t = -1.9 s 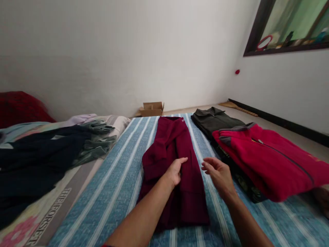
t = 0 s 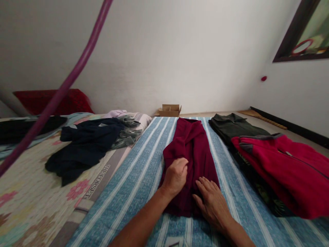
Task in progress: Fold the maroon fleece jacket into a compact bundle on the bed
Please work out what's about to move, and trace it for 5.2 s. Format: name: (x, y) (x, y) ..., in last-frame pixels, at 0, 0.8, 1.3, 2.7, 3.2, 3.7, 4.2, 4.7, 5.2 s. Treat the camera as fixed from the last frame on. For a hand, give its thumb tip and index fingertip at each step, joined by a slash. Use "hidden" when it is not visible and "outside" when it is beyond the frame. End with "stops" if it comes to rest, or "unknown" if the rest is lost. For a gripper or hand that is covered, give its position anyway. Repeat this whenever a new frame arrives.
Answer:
left hand: (184, 166)/(190, 161) (198, 160)/(201, 152) (206, 180)/(206, 177) (183, 173)/(181, 168) (210, 153)/(211, 151) (198, 144)/(195, 143) (197, 144)/(196, 140) (198, 146)/(196, 139) (205, 152)/(200, 137)
right hand: (197, 195)/(195, 182) (197, 195)/(194, 183) (197, 198)/(193, 190) (194, 199)/(194, 185) (192, 193)/(192, 179) (188, 193)/(191, 179) (183, 194)/(187, 183) (196, 187)/(196, 184) (193, 185)/(194, 178)

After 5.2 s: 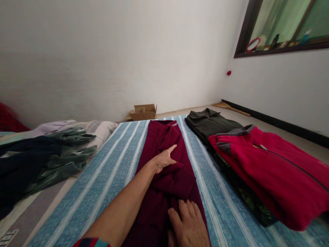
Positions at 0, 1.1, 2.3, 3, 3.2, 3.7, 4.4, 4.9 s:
maroon fleece jacket: (167, 172) (167, 172) (168, 172) (166, 170) (166, 166) (166, 161) (166, 156) (163, 157)
left hand: (182, 166)/(176, 145) (182, 162)/(180, 144) (177, 151)/(177, 136) (176, 146)/(174, 135) (172, 147)/(173, 136) (169, 145)/(168, 136) (167, 138)/(167, 137) (163, 128)/(162, 126)
right hand: (169, 222)/(170, 211) (165, 224)/(169, 215) (187, 170)/(181, 169) (173, 222)/(170, 204) (166, 230)/(169, 205) (172, 149)/(172, 146) (170, 153)/(172, 145) (170, 152)/(172, 145)

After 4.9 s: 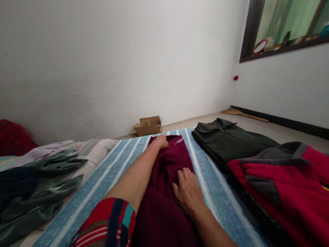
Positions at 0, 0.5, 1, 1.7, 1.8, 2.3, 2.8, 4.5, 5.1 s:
maroon fleece jacket: (168, 187) (169, 184) (170, 185) (169, 187) (168, 186) (168, 188) (167, 191) (166, 201) (159, 203)
left hand: (167, 146)/(166, 143) (173, 139)/(173, 137) (174, 141)/(173, 139) (187, 141)/(186, 142) (186, 142)/(184, 142) unknown
right hand: (176, 184)/(179, 171) (176, 183)/(179, 170) (176, 182)/(178, 168) (176, 182)/(179, 171) (177, 182)/(179, 171) (176, 183)/(179, 171) (173, 186)/(176, 171) (171, 190)/(172, 175) (171, 190)/(172, 175)

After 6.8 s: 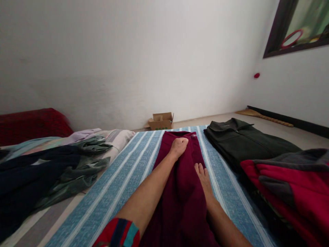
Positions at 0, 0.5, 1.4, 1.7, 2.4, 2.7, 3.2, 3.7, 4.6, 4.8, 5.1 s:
maroon fleece jacket: (182, 183) (183, 182) (185, 175) (185, 174) (185, 175) (186, 175) (187, 176) (187, 175) (184, 176) (184, 178) (182, 186)
left hand: (187, 140)/(189, 143) (182, 151)/(185, 151) (183, 154)/(183, 156) (181, 154)/(180, 156) (182, 155)/(179, 159) (180, 156)/(177, 159) (183, 155)/(186, 157) (177, 158)/(183, 155) (175, 157)/(181, 154) (175, 156)/(181, 153) (171, 156)/(178, 153)
right hand: (194, 176)/(191, 166) (194, 178)/(191, 167) (182, 144)/(183, 144) (190, 143)/(189, 143) (187, 139)/(187, 139) (191, 138)/(191, 137) (190, 140)/(191, 137) (187, 141)/(187, 140) (181, 146)/(181, 147) (185, 157)/(185, 157) (203, 189)/(200, 182)

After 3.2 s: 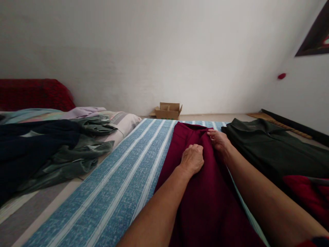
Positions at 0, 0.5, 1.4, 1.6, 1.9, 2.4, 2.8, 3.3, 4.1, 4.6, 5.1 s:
maroon fleece jacket: (202, 176) (200, 175) (199, 176) (200, 179) (201, 189) (207, 222) (205, 232) (210, 239) (211, 239) (212, 246) outside
left hand: (201, 151)/(202, 153) (192, 153)/(198, 150) (189, 152)/(196, 149) (189, 150)/(196, 148) (186, 150)/(194, 148) (193, 188)/(195, 181) (188, 200)/(191, 190) (189, 199)/(191, 186) (191, 198)/(192, 185) (192, 199)/(192, 189) (194, 200)/(193, 187)
right hand: (207, 135)/(209, 131) (204, 135)/(204, 134) (200, 141)/(198, 141) (208, 154)/(204, 154) (244, 204)/(229, 190) outside/(245, 244) outside outside outside outside unknown

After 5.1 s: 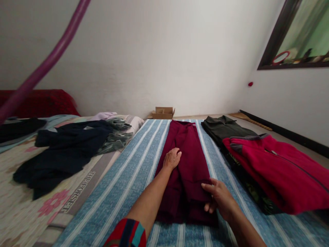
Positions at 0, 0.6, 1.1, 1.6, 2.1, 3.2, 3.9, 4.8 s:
maroon fleece jacket: (185, 162) (183, 158) (184, 149) stops
left hand: (180, 152)/(180, 149) (176, 143)/(177, 140) (178, 137)/(177, 135) (177, 137)/(178, 138) (176, 138)/(177, 139) (174, 138)/(176, 138) (187, 140)/(185, 137) (186, 141)/(185, 136)
right hand: (200, 185)/(200, 183) (199, 157)/(200, 162) (189, 126)/(189, 128) (188, 125)/(188, 126) (191, 126)/(191, 125) (190, 128)/(188, 128) (190, 130)/(189, 130) (191, 131)/(189, 131)

